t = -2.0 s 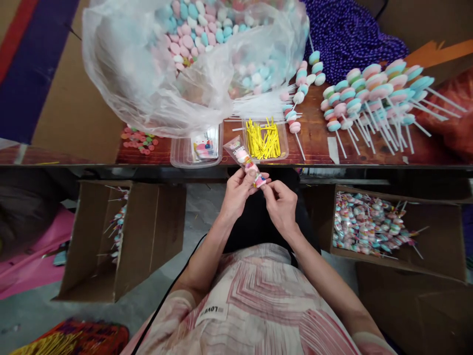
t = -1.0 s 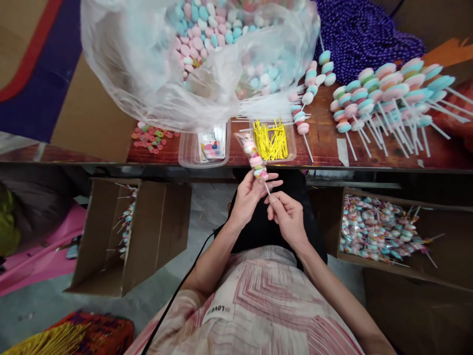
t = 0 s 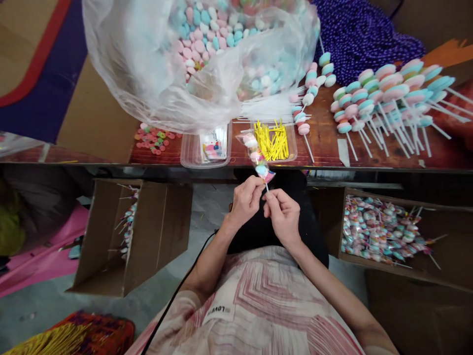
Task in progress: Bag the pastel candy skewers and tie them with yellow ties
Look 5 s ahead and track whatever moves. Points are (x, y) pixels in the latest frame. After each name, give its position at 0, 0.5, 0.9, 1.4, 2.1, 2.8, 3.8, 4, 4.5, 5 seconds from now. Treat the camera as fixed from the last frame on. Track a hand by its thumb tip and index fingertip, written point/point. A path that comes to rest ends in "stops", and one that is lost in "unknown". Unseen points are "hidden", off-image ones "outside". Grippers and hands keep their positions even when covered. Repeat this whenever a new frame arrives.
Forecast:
pastel candy skewer: (258, 161) (253, 163) (254, 170) (249, 169) (243, 168) (237, 158) (273, 157) (273, 158) (281, 162) (281, 160)
clear printed candy sleeve: (256, 156) (252, 162) (254, 169) (249, 169) (242, 166) (237, 155) (274, 154) (273, 156) (282, 159) (282, 158)
yellow twist tie: hidden hidden hidden hidden hidden hidden (259, 172) (256, 171) (272, 182) (280, 189)
left hand: (267, 187)/(265, 192) (255, 177)/(253, 177) (268, 188)/(266, 184) (258, 175)/(264, 178) (250, 182)/(262, 177) (240, 167)/(250, 166) unknown
right hand: (268, 194)/(264, 203) (265, 194)/(262, 201) (264, 194)/(263, 205) (261, 195)/(259, 205) (254, 189)/(251, 208) (276, 142)/(272, 141) (268, 176)/(268, 184) (267, 179)/(268, 185) (274, 180)/(280, 186) (283, 188)/(273, 185)

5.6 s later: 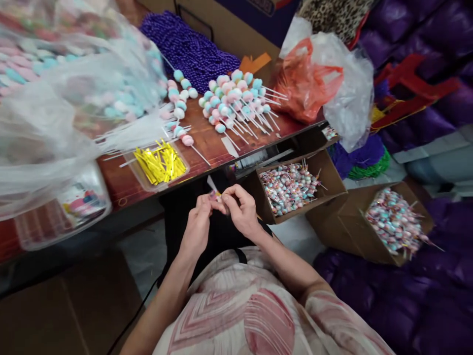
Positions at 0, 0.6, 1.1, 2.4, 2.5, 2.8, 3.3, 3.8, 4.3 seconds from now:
pastel candy skewer: (216, 199) (295, 172) hidden hidden hidden hidden hidden hidden hidden
clear printed candy sleeve: (215, 197) (295, 171) hidden hidden hidden hidden hidden hidden hidden
clear printed candy sleeve: hidden hidden (96, 192) (157, 201) (161, 202) (156, 196) (138, 181) (121, 180) (118, 179)
pastel candy skewer: (174, 93) (174, 93) (174, 93) (174, 93) (174, 93) (174, 93) (174, 93) (174, 93) (191, 148)
left hand: (205, 196)/(221, 208) (236, 193)/(241, 191) (84, 187)/(79, 178) (173, 190)/(177, 201) (170, 191)/(179, 207) (155, 192)/(163, 197) (121, 179)/(129, 184) (99, 178)/(114, 184) (99, 171)/(112, 180)
right hand: (224, 196)/(223, 203) (283, 186)/(284, 191) (213, 188)/(216, 190) (183, 193)/(188, 197) (184, 191)/(194, 202) (181, 187)/(193, 197) (166, 159)/(192, 173) (189, 97)/(192, 98) (216, 162)/(217, 166)

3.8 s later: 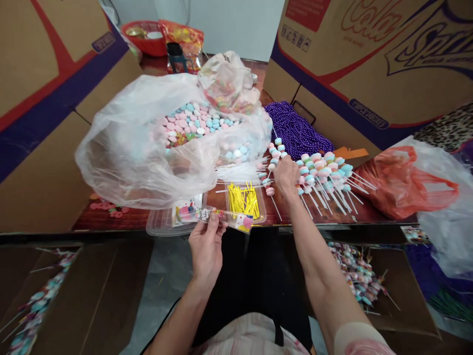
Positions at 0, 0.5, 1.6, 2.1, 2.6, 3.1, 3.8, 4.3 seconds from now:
clear printed candy sleeve: (225, 218) (219, 214) (224, 227) (225, 232) (227, 228) (223, 229) (220, 230) (217, 235)
pastel candy skewer: (273, 153) (276, 210) (248, 238) (244, 244) (239, 244) (234, 242) (230, 244) (225, 245)
left hand: (219, 215)/(215, 216) (214, 205)/(214, 211) (222, 223)/(223, 223) (224, 223)/(224, 225) (239, 235)/(237, 232) (236, 236)/(236, 234) (234, 238)/(234, 237) (219, 232)/(228, 240)
right hand: (281, 164)/(280, 163) (294, 232)/(292, 235) (276, 262)/(274, 267) (271, 265)/(270, 275) (259, 265)/(257, 275) (256, 262)/(254, 272) (248, 265)/(244, 270) (250, 264)/(242, 258)

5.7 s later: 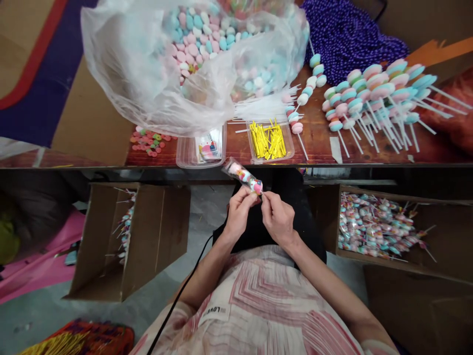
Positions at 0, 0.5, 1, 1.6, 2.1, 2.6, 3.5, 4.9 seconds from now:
clear printed candy sleeve: (242, 175) (245, 170) (245, 173) (238, 174) (239, 168) (234, 166) (229, 151) (232, 151)
pastel candy skewer: (247, 178) (246, 173) (245, 173) (239, 174) (239, 168) (235, 167) (230, 153) (232, 153)
left hand: (256, 192)/(256, 197) (253, 188)/(253, 188) (260, 197)/(259, 202) (251, 180)/(251, 177) (257, 181)/(261, 180) (256, 178)/(261, 178) (233, 167)/(237, 169) (236, 169)/(230, 172)
right hand: (265, 198)/(259, 196) (258, 199)/(254, 197) (260, 195)/(255, 199) (261, 195)/(256, 199) (260, 196)/(257, 205) (258, 189)/(254, 197) (275, 142)/(274, 146) (270, 134)/(267, 133)

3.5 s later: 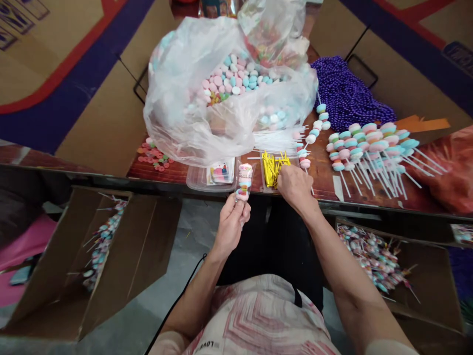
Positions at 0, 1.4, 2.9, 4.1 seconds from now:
clear printed candy sleeve: (244, 181) (245, 181) (291, 195) (298, 214)
pastel candy skewer: (244, 183) (245, 183) (290, 197) (299, 218)
yellow twist tie: hidden (279, 162) (279, 213) (307, 233)
left hand: (247, 198)/(249, 199) (247, 200)/(240, 200) (280, 213)/(276, 208) (310, 233)/(309, 240)
right hand: (283, 175)/(280, 177) (280, 167)/(275, 165) (278, 209)/(274, 209) (315, 239)/(307, 240)

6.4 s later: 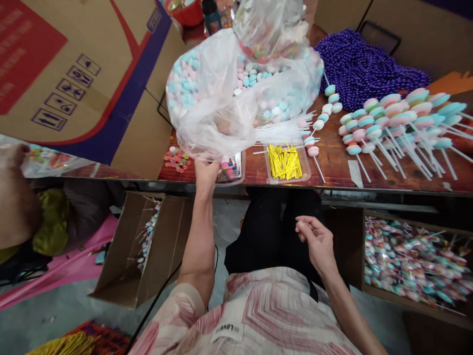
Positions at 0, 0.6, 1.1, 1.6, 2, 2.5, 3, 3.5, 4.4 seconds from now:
clear printed candy sleeve: (228, 166) (281, 191) (275, 195) (265, 174) (264, 168) (266, 165) (269, 171) (271, 181) (272, 184)
blue and white candy skewer: (333, 98) (333, 98) (333, 98) (333, 98) (333, 98) (342, 103) (327, 167) (325, 185) (312, 196)
left hand: (223, 154)/(221, 156) (304, 203)/(293, 204) (281, 194)/(274, 194) (264, 169)/(260, 175) (263, 162)/(261, 168) (264, 156)/(262, 162) (264, 161)/(263, 168) (271, 171)/(270, 177) (272, 174)/(271, 181)
right hand: (298, 222)/(297, 221) (299, 208)/(297, 219) (300, 203)/(307, 222) (312, 151)/(313, 165) (341, 102)/(340, 107) (340, 83)/(339, 90) (377, 154)/(373, 161) (373, 180)/(368, 184) (351, 204)/(348, 203)

